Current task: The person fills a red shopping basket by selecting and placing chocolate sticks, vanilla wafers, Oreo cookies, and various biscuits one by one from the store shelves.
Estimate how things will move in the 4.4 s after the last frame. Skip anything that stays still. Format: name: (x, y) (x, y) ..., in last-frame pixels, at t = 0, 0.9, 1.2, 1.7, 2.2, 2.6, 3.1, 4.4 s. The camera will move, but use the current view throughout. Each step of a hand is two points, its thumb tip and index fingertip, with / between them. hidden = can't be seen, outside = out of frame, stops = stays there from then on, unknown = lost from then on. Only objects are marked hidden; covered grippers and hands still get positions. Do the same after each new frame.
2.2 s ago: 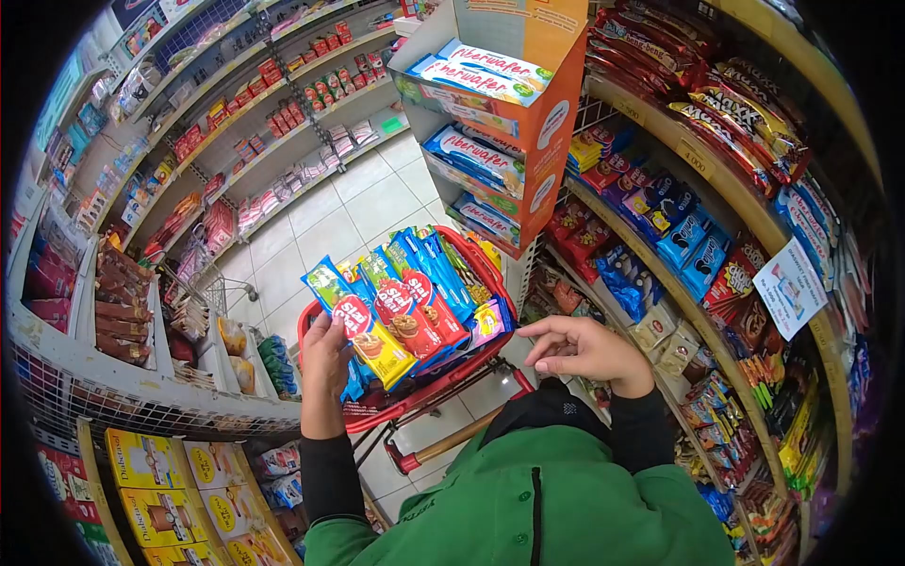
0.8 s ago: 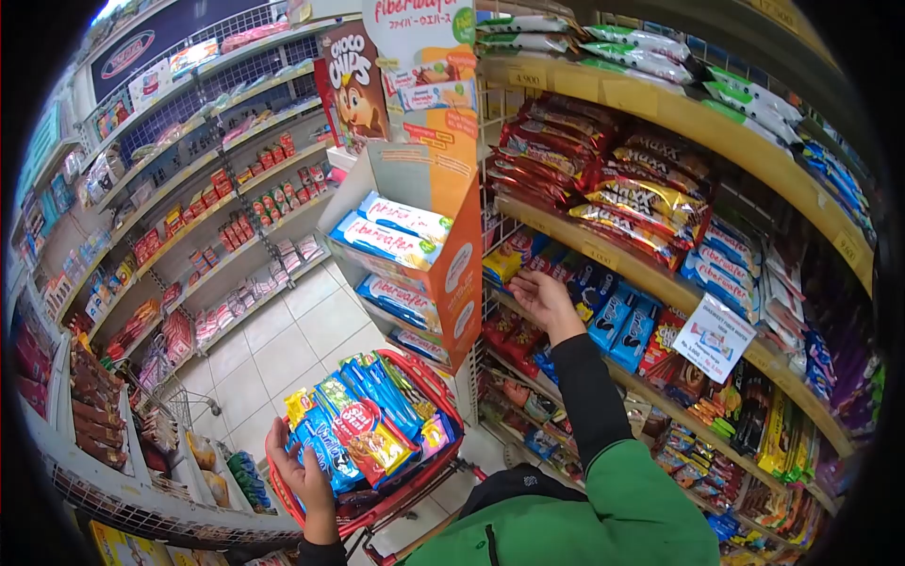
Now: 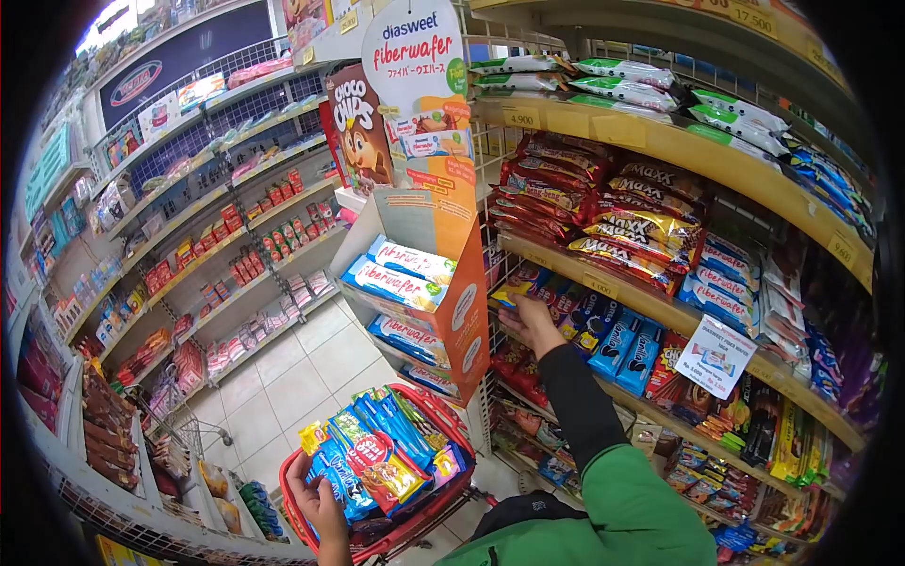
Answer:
yellow and blue Slai O'lai biscuit pack: (520, 284) (475, 439) (422, 473) (365, 462) (334, 467) (331, 453) (376, 454) (374, 455)
left hand: (324, 482)/(302, 456) (368, 497)/(372, 477) (395, 514)/(395, 482) (370, 490)/(365, 471) (331, 478)/(322, 462) (331, 471)/(314, 449) (374, 480)/(354, 458) (325, 488)/(305, 478)
right hand: (510, 293)/(507, 296) (462, 515)/(448, 487) (444, 541)/(422, 519) (444, 528)/(437, 514) (462, 498)/(457, 486) (469, 488)/(464, 476) (486, 473)/(481, 460) (514, 289)/(522, 283)

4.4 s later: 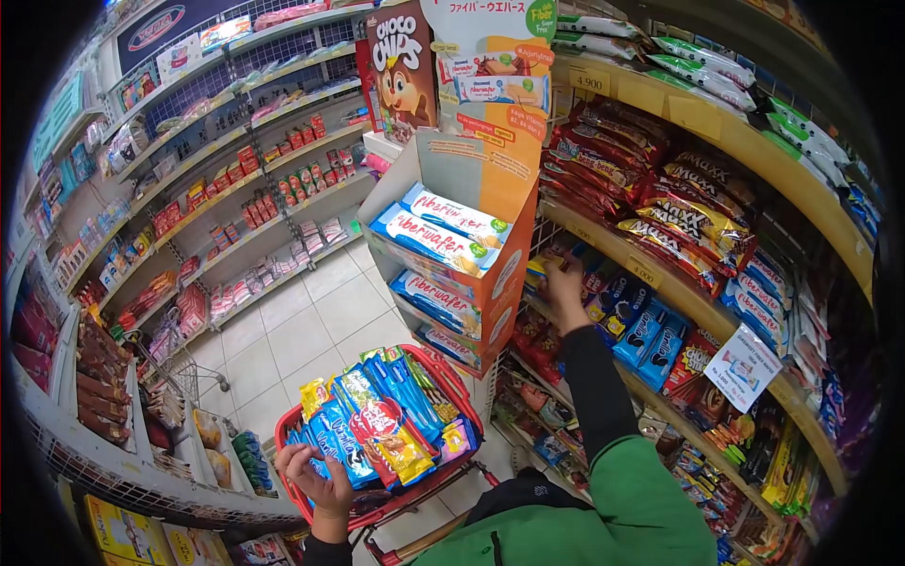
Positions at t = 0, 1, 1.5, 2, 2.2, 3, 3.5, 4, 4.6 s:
yellow and blue Slai O'lai biscuit pack: (546, 267) (594, 343) (372, 447) (344, 447) stops
left hand: (327, 460)/(307, 449) (321, 466)/(303, 456) (307, 440)/(316, 429) (338, 440)/(321, 428) (343, 442)/(317, 423) (299, 432)/(283, 418) (286, 434)/(277, 420) (293, 433)/(280, 417) (298, 433)/(275, 416)
right hand: (547, 261)/(556, 255) (555, 419)/(557, 408) (411, 499)/(385, 471) (436, 519)/(407, 491) (472, 514)/(439, 489) (513, 407)/(507, 402) (517, 325)/(513, 318) (522, 312)/(521, 309) (541, 337)/(545, 338)

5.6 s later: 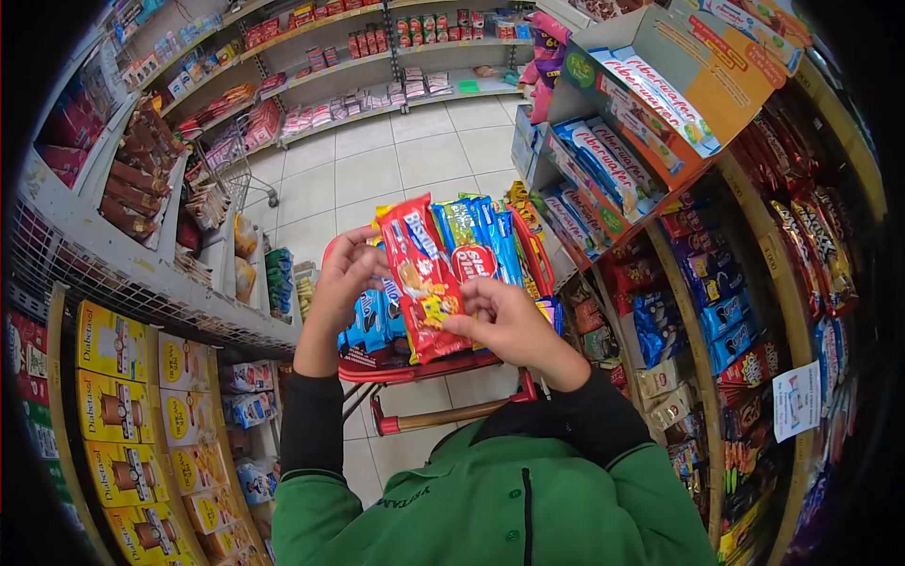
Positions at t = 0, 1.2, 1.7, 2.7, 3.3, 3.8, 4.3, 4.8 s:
red Biskuat biscuit pack: (423, 279) (439, 291) (441, 292) (435, 267) stops
red Biskuat biscuit pack: hidden hidden hidden (624, 271) (636, 286) (650, 335) (521, 333) (391, 279)
left hand: (369, 254)/(377, 236) (412, 276)/(384, 242) (422, 282)/(386, 243) (392, 261)/(367, 231) (382, 260)/(362, 230) (412, 278)/(407, 241) (447, 304)/(456, 275) (327, 229)/(339, 229)
right hand: (448, 325)/(452, 304) (674, 320)/(669, 305) (681, 329)/(677, 316) (622, 276)/(615, 281) (647, 290)/(643, 289) (692, 357)/(698, 337) (573, 352)/(587, 334) (624, 312)/(627, 304)

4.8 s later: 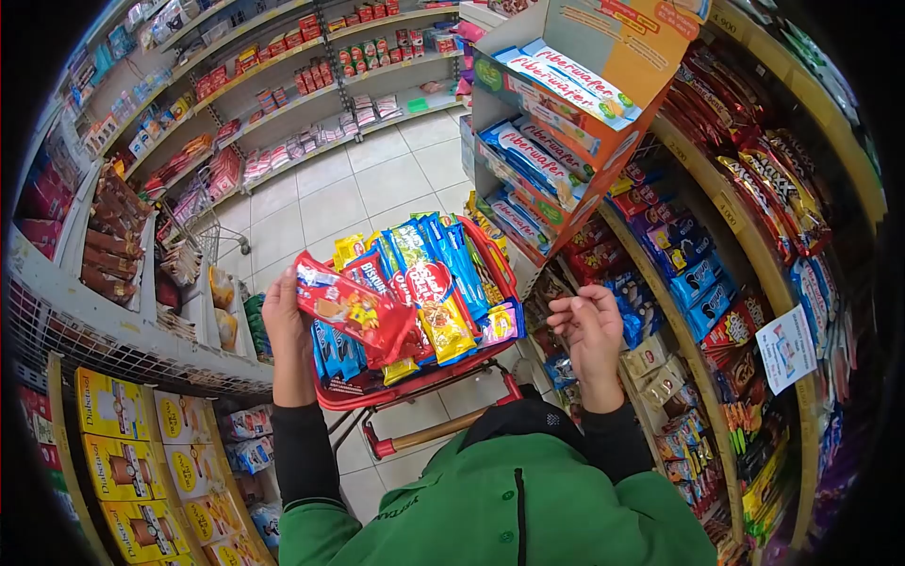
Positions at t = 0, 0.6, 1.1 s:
red Biskuat biscuit pack: (352, 307) (370, 310) (377, 309)
left hand: (285, 270)/(298, 268) (323, 268)/(284, 251) (357, 288)/(329, 256)
right hand: (579, 299)/(581, 291) (612, 305)/(613, 299) (564, 339)/(562, 328)

